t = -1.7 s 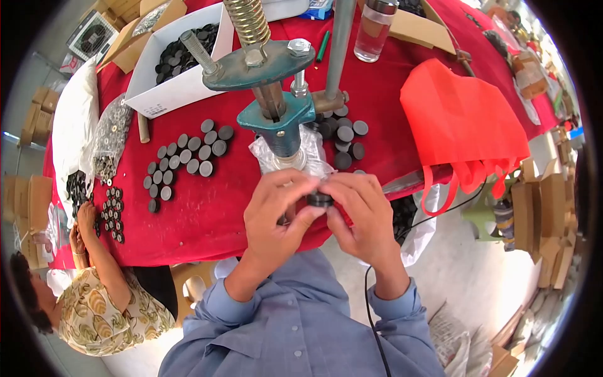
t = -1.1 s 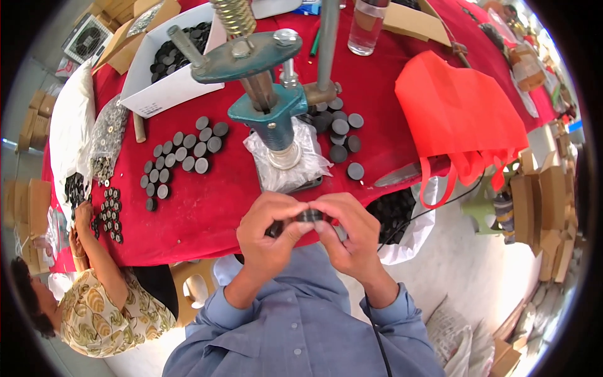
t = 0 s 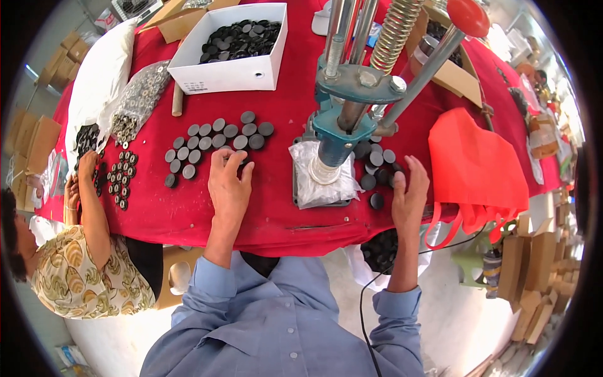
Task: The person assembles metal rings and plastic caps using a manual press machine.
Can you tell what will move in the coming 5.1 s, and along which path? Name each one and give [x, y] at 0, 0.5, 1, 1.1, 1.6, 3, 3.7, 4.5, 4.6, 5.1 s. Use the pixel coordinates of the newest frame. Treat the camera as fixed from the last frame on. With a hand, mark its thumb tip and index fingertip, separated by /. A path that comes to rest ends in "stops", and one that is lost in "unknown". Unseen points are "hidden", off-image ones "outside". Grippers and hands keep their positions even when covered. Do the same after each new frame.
press lever with red knob: [429, 68] [424, 66] [429, 109] [431, 126] [419, 174] [429, 117] [411, 181] [432, 113] [431, 113] [425, 164]
black round plastic cap: [241, 169] [268, 167] [318, 169] [319, 170] [317, 172] hidden hidden hidden hidden hidden
black round plastic cap: [226, 151] [226, 151] [226, 151] [226, 151] [226, 151] [314, 170] hidden hidden hidden hidden
black round plastic cap: [256, 141] [256, 141] [256, 141] [256, 141] [256, 141] [256, 141] [262, 143] [306, 170] [315, 168] hidden
left hand: [248, 166]/[241, 154] [273, 176]/[257, 162] [333, 178]/[311, 146] [333, 179]/[311, 145] [327, 182]/[312, 147] [321, 180]/[301, 151] [277, 155]/[269, 138] [306, 179]/[301, 161] [318, 180]/[311, 159] [312, 175]/[308, 149]
right hand: [400, 173]/[408, 156] [499, 10]/outside [548, 106]/[518, 47] [547, 143]/[519, 77] [465, 292]/[466, 266] [536, 110]/[490, 64] [437, 305]/[431, 277] [539, 103]/[492, 60] [538, 101]/[491, 57] [488, 278]/[476, 230]

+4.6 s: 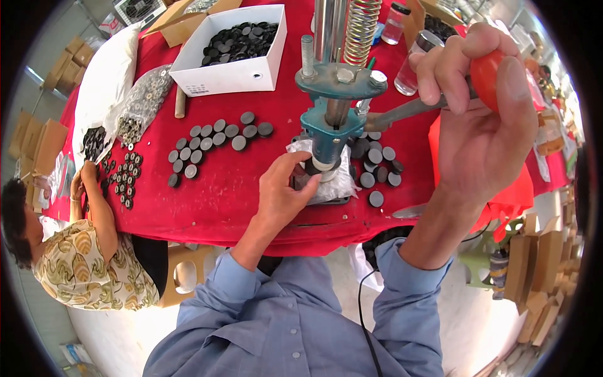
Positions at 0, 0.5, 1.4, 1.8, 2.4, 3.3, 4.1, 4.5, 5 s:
press lever with red knob: [422, 106] [415, 158] [421, 131] [410, 164] [416, 172] [409, 173] [430, 114] [420, 139] [403, 180]
black round plastic cap: [266, 129] [266, 129] [317, 169] hidden hidden hidden hidden hidden hidden
black round plastic cap: [239, 143] [239, 143] [239, 143] [239, 143] [251, 149] hidden hidden hidden hidden
black round plastic cap: [250, 132] [250, 132] [250, 132] [250, 132] [250, 132] [250, 132] [310, 168] [317, 169] hidden
left hand: [315, 177]/[307, 157] [308, 172]/[304, 147] [329, 179]/[310, 143] [326, 178]/[302, 142] [257, 153]/[249, 141] [285, 150]/[274, 130] [319, 178]/[303, 149] [334, 179]/[315, 145] [249, 131]/[247, 115]
right hand: [526, 77]/[465, 34] [475, 277]/[463, 224] [527, 154]/[484, 103] [462, 291]/[458, 238] [467, 286]/[457, 233] [433, 304]/[430, 264] [530, 100]/[468, 54] [528, 207]/[494, 134] [420, 309]/[418, 270]

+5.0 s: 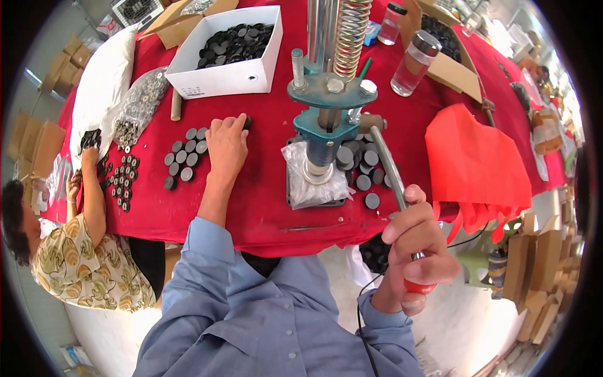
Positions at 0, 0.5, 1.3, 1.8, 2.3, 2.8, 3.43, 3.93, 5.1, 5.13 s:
press lever with red knob: [395, 179] [415, 99] [412, 158] [393, 172] [397, 151] [411, 93] [393, 165] [402, 138] [402, 64] [402, 64]
black round plastic cap: [246, 123] [290, 168] hidden hidden hidden hidden hidden hidden hidden hidden
black round plastic cap: [226, 133] [226, 133] [226, 133] [226, 133] [230, 139] [299, 173] [302, 175] [305, 176] [280, 204] [282, 205]
left hand: [243, 133]/[242, 116] [297, 174]/[280, 150] [321, 178]/[304, 140] [276, 159]/[264, 131] [241, 144]/[237, 131] [302, 180]/[283, 150] [316, 181]/[292, 146] [310, 185]/[292, 148] [288, 213]/[275, 183] [286, 213]/[278, 185]
right hand: [413, 311]/[412, 271] [502, 47]/[441, 25] [476, 291]/[467, 215] [413, 312]/[413, 266] [469, 272]/[452, 207] [498, 26]/[423, 20] [421, 305]/[419, 258] [497, 219]/[467, 134] [292, 216]/[296, 193] [295, 216]/[297, 195]

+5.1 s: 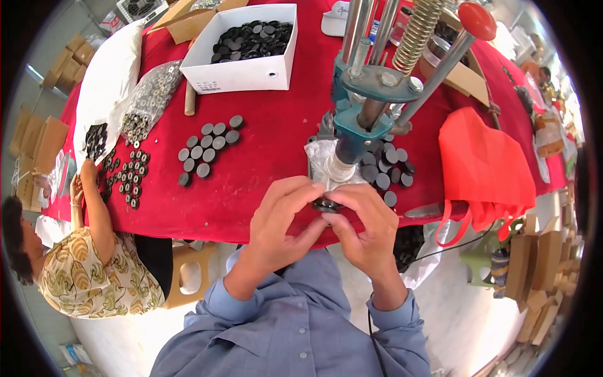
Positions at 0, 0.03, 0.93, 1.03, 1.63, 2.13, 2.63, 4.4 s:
press lever with red knob: [436, 77] [436, 77] [436, 77] [436, 77] [436, 77] [436, 77] [436, 77] [447, 147]
black round plastic cap: [326, 205] [328, 206] [287, 291] [282, 285] [278, 264] [413, 191] hidden hidden
black round plastic cap: [184, 179] [184, 179] [184, 179] [184, 179] [184, 179] [184, 179] [184, 179] [333, 165]
left hand: [318, 212]/[312, 183] [317, 213]/[315, 185] [293, 266]/[285, 256] [285, 263]/[277, 254] [286, 253]/[281, 236] [218, 186]/[199, 168] [289, 199]/[287, 182] [339, 178]/[327, 142]
right hand: [324, 215]/[331, 193] [327, 216]/[332, 195] [300, 270]/[302, 267] [297, 264]/[299, 258] [291, 261]/[294, 249] [414, 186]/[417, 183] [390, 123]/[399, 107] [536, 213]/[514, 192]

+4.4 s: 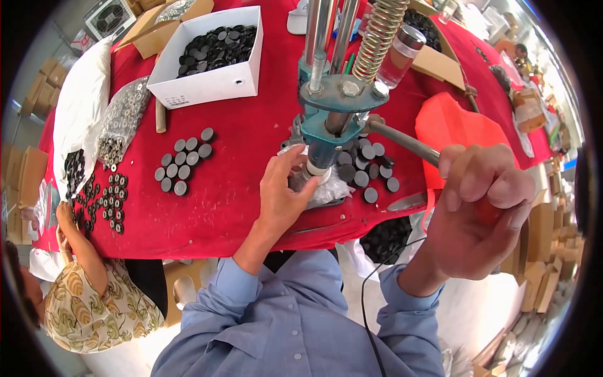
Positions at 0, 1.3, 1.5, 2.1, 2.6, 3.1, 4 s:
press lever with red knob: [422, 151] [425, 146] [426, 100] [422, 116] [410, 179] [407, 185] [403, 181]
black round plastic cap: [180, 188] [194, 196] [247, 186] [308, 172] [309, 174] hidden hidden
left hand: [316, 181]/[300, 147] [199, 201]/[195, 187] [251, 194]/[241, 178] [318, 177]/[304, 149] [320, 181]/[306, 153] [322, 183]/[327, 178] [450, 272]/[454, 261]
right hand: [523, 208]/[498, 191] [526, 191]/[491, 188] [524, 61]/[477, 39] [536, 109]/[493, 73] [458, 269]/[441, 264] [435, 282]/[424, 272] [384, 125]/[383, 101]

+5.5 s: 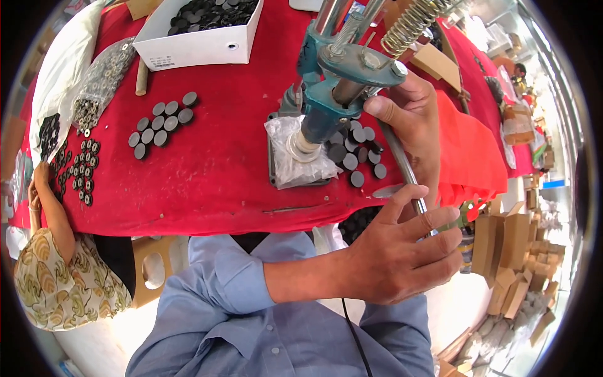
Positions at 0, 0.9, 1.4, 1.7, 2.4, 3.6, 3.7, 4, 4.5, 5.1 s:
press lever with red knob: [405, 168] [400, 157] [433, 160] [451, 115] [428, 158] [459, 104] [454, 110] [441, 148] [418, 168] [447, 119]
black round plastic cap: [140, 151] [140, 151] [142, 156] [268, 154] hidden hidden hidden hidden hidden hidden
black round plastic cap: [186, 116] [186, 116] [186, 116] [186, 116] [186, 116] [297, 147] [297, 146] hidden hidden hidden
black round plastic cap: [190, 99] [190, 99] [190, 99] [190, 99] [190, 99] [190, 99] [190, 99] [190, 99] [217, 129] [306, 151]
left hand: [443, 269]/[448, 259] [249, 181]/[246, 168] [148, 162]/[138, 154] [264, 163]/[251, 144] [274, 147]/[262, 120] [304, 157]/[286, 122] [311, 154]/[291, 120] [301, 156]/[286, 124] [223, 136]/[216, 112] [308, 156]/[282, 117]
right hand: [360, 104]/[354, 77] [447, 267]/[415, 248] [500, 234]/[457, 223] [533, 92]/[497, 101] [495, 243]/[450, 226] [547, 102]/[492, 94] [538, 103]/[498, 97] [515, 225]/[478, 202] [456, 283]/[431, 238] [545, 128]/[501, 122]

